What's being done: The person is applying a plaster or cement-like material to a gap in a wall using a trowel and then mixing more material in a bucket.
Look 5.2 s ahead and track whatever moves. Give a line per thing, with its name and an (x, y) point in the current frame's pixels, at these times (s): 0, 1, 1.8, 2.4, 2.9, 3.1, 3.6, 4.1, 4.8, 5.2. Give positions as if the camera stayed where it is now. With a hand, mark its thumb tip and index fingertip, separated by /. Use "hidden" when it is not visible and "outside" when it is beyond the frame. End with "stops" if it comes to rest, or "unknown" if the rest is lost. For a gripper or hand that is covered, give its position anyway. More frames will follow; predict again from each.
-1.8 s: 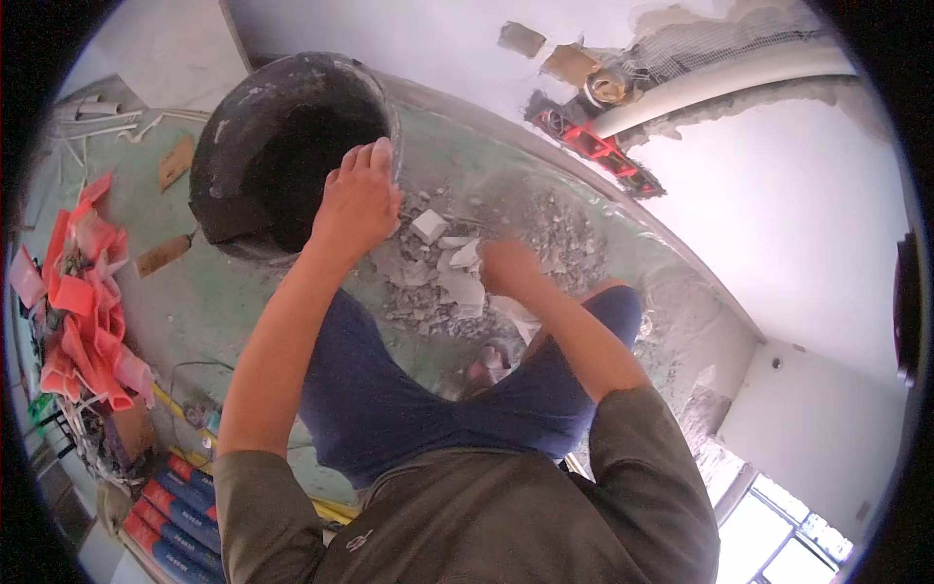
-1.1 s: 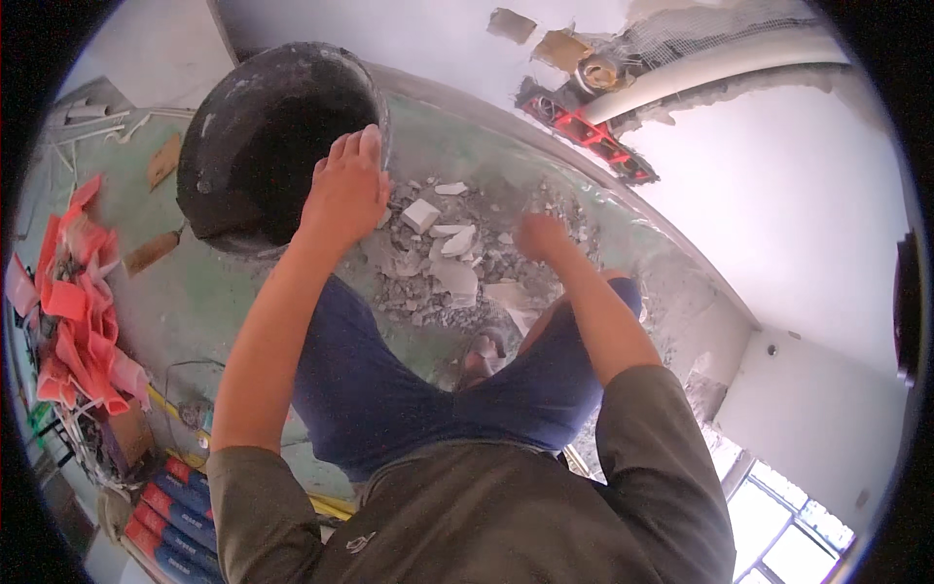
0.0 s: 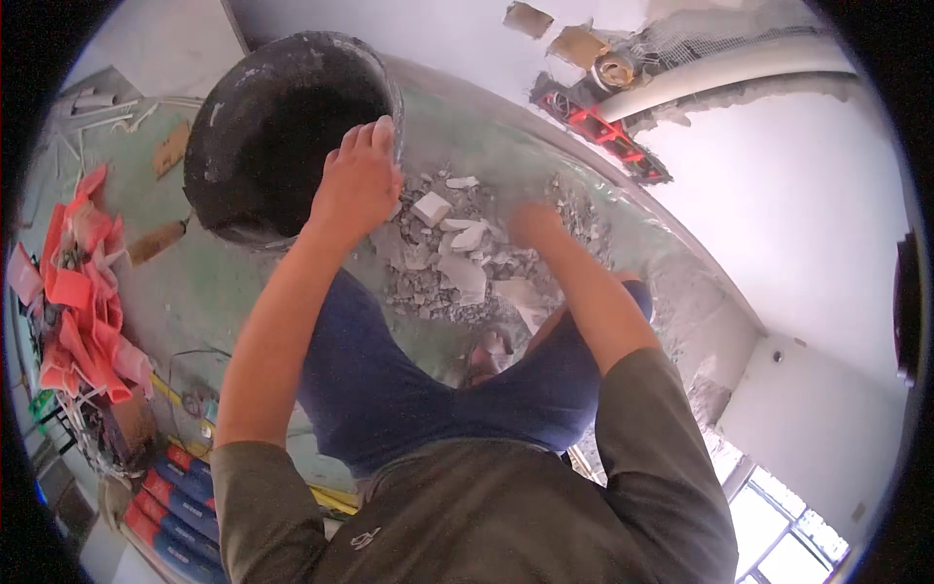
right hand: (520, 230)/(517, 223) (553, 241)/(555, 235) (524, 265)/(524, 262) (506, 235)/(507, 230) (467, 213)/(470, 210) (464, 186)/(467, 185) (604, 220)/(592, 210) (577, 284)/(584, 284) (566, 247)/(568, 242) (584, 305)/(578, 289)

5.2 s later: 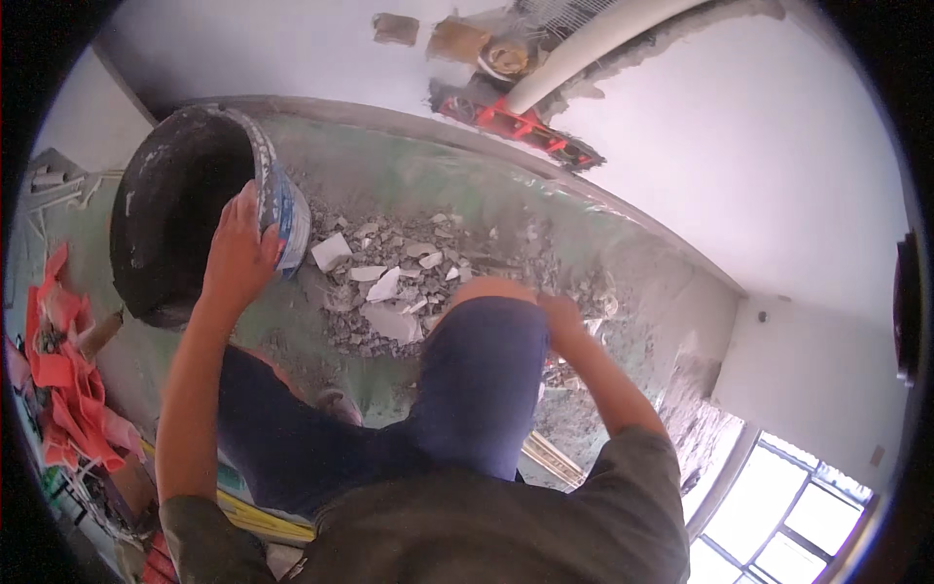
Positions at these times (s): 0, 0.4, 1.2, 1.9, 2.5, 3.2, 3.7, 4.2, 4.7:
small wooden-handled scraper trowel: hidden (546, 236) (549, 260) (547, 285) (566, 279) (525, 212) (474, 248) (408, 209) (418, 197)
left hand: (268, 230)/(252, 181) (273, 220)/(260, 174) (264, 222)/(252, 174) (265, 223)/(252, 176) (264, 223)/(250, 176) (287, 218)/(271, 173) (278, 200)/(262, 170) (254, 198)/(250, 183) (115, 277)/(103, 267)
right hand: (531, 315)/(523, 299) (551, 264)/(548, 257) (532, 296)/(532, 292) (544, 307)/(543, 297) (569, 296)/(563, 283) (534, 229)/(530, 219) (490, 274)/(494, 265) (444, 230)/(434, 234) (442, 216)/(437, 224)

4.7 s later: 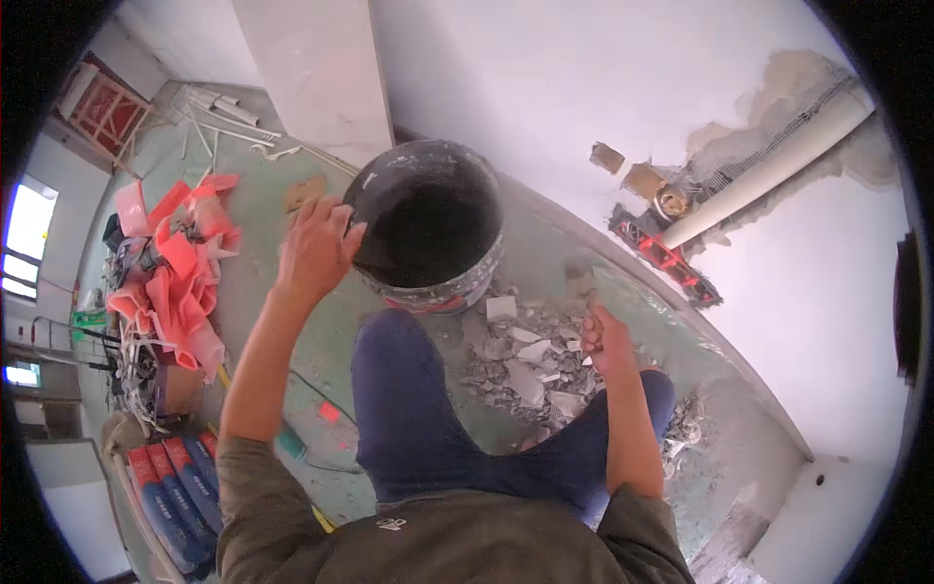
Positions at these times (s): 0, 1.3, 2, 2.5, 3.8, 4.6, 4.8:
rectangular plastering trowel: (374, 258) (359, 333) (359, 374) (369, 380) (383, 355) (388, 356) (387, 346)
small wooden-handled scraper trowel: (585, 286) (569, 370) hidden hidden hidden hidden hidden
left hand: (360, 220)/(350, 207) (360, 398)/(356, 411) (403, 350)/(410, 359) (431, 330)/(428, 337) (442, 313)/(428, 323) (442, 319)/(434, 322) (444, 313)/(430, 315)
right hand: (598, 305)/(593, 310) (577, 401)/(591, 398) (479, 231)/(486, 229) (452, 246)/(459, 247) (428, 250)/(431, 248) (464, 245)/(467, 246) (419, 216)/(426, 214)

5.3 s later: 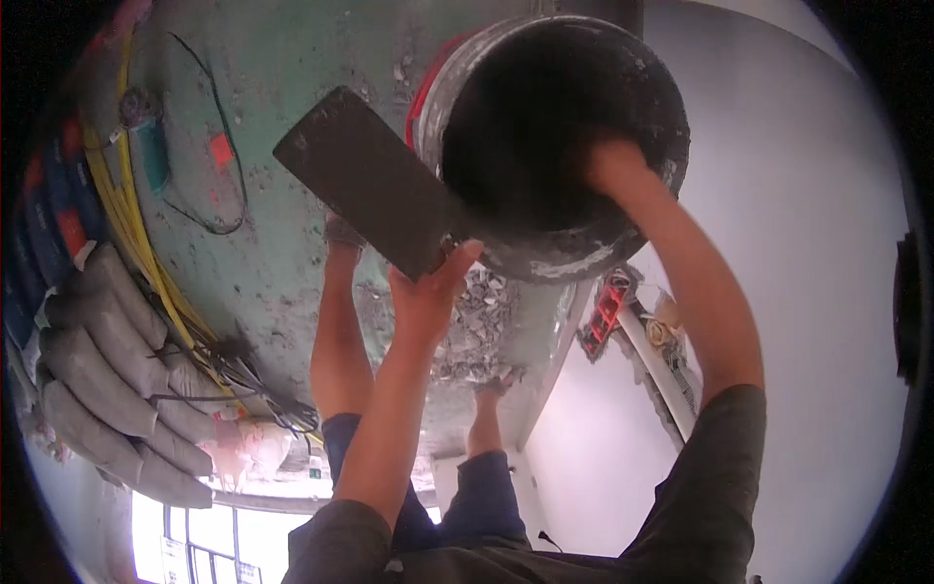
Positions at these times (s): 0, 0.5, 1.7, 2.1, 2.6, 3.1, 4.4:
rectangular plastering trowel: (368, 181) (385, 178) (387, 171) (400, 177) (373, 176) (402, 172) (384, 179)
left hand: (476, 244)/(456, 244) (489, 240)/(476, 241) (483, 240)/(467, 237) (487, 246)/(477, 247) (470, 243)/(459, 236) (486, 244)/(475, 244) (482, 248)/(473, 245)
right hand: (581, 142)/(573, 132) (571, 161)/(567, 142) (582, 147)/(585, 144) (557, 170)/(557, 149) (528, 177)/(530, 183) (563, 163)/(563, 149) (533, 208)/(517, 186)

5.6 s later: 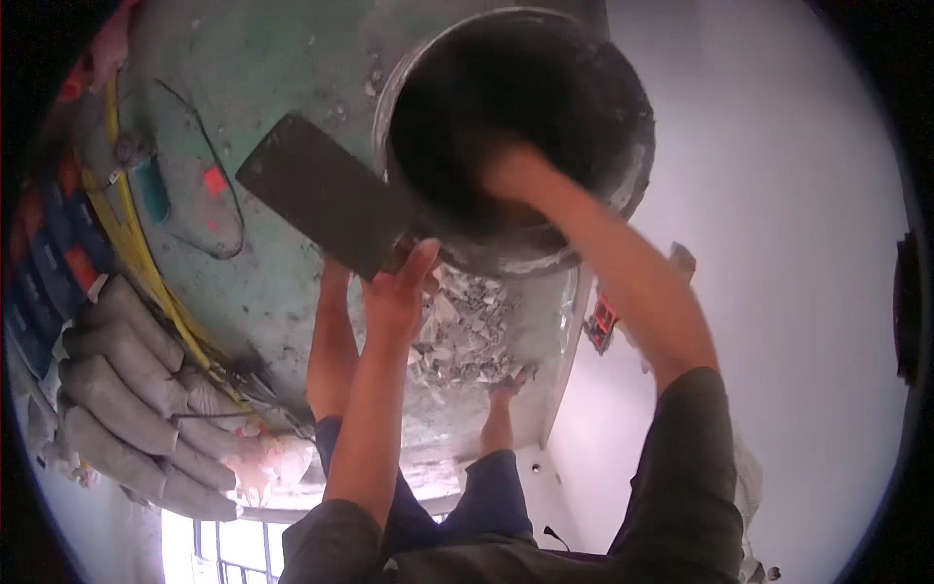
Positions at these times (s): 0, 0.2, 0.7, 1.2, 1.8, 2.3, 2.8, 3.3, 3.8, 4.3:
rectangular plastering trowel: (324, 194) (343, 185) (343, 193) (345, 195) (352, 192) (354, 191) (371, 182) (355, 185) (357, 187) (366, 182)
left hand: (437, 243)/(421, 236) (449, 246)/(433, 238) (446, 247)/(431, 237) (446, 251)/(431, 245) (447, 243)/(434, 238) (452, 248)/(438, 241) (458, 246)/(446, 239) (455, 246)/(440, 237) (456, 246)/(441, 240) (460, 241)/(448, 235)
right hand: (494, 164)/(486, 153) (554, 124)/(546, 115) (544, 165)/(542, 153) (520, 191)/(521, 189) (517, 195)/(521, 190) (524, 206)/(523, 199) (509, 219)/(500, 193) (514, 195)/(511, 178) (513, 174)/(521, 157) (547, 125)/(556, 110)

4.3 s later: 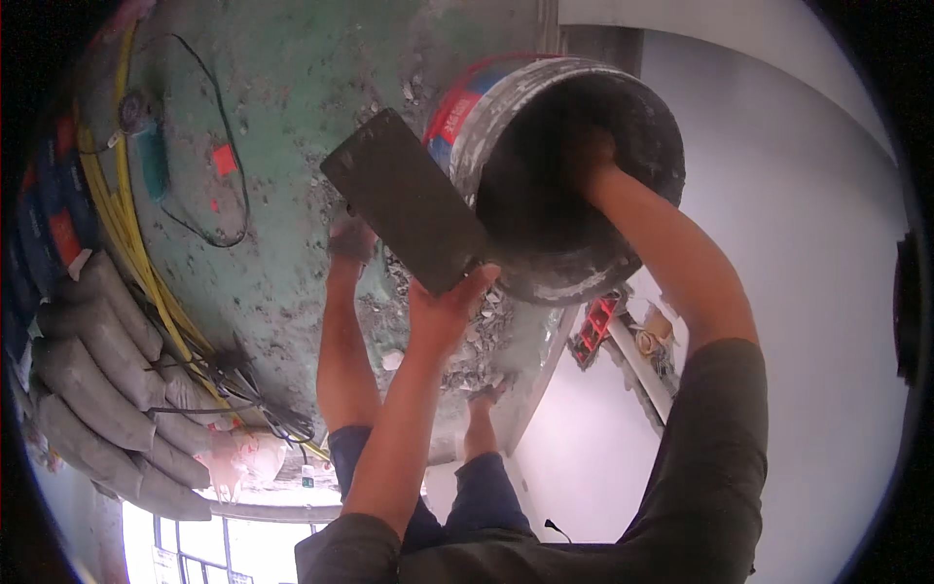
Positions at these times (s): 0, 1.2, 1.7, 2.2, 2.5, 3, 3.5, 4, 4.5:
rectangular plastering trowel: (404, 200) (392, 205) (370, 204) (372, 200) (373, 200) (383, 206) (374, 212) (387, 201) (363, 219)
left hand: (493, 267)/(481, 260) (487, 276)/(471, 264) (472, 268)/(452, 258) (474, 268)/(455, 254) (472, 268)/(454, 256) (483, 273)/(467, 263) (482, 270)/(464, 253) (487, 271)/(468, 260) (473, 276)/(455, 265)
right hand: (558, 155)/(566, 140) (543, 219)/(531, 218) (509, 134)/(513, 142) (569, 201)/(569, 199) (500, 177)/(499, 176) (518, 213)/(517, 211) (504, 190)/(501, 186) (516, 151)/(513, 146) (554, 196)/(548, 194)

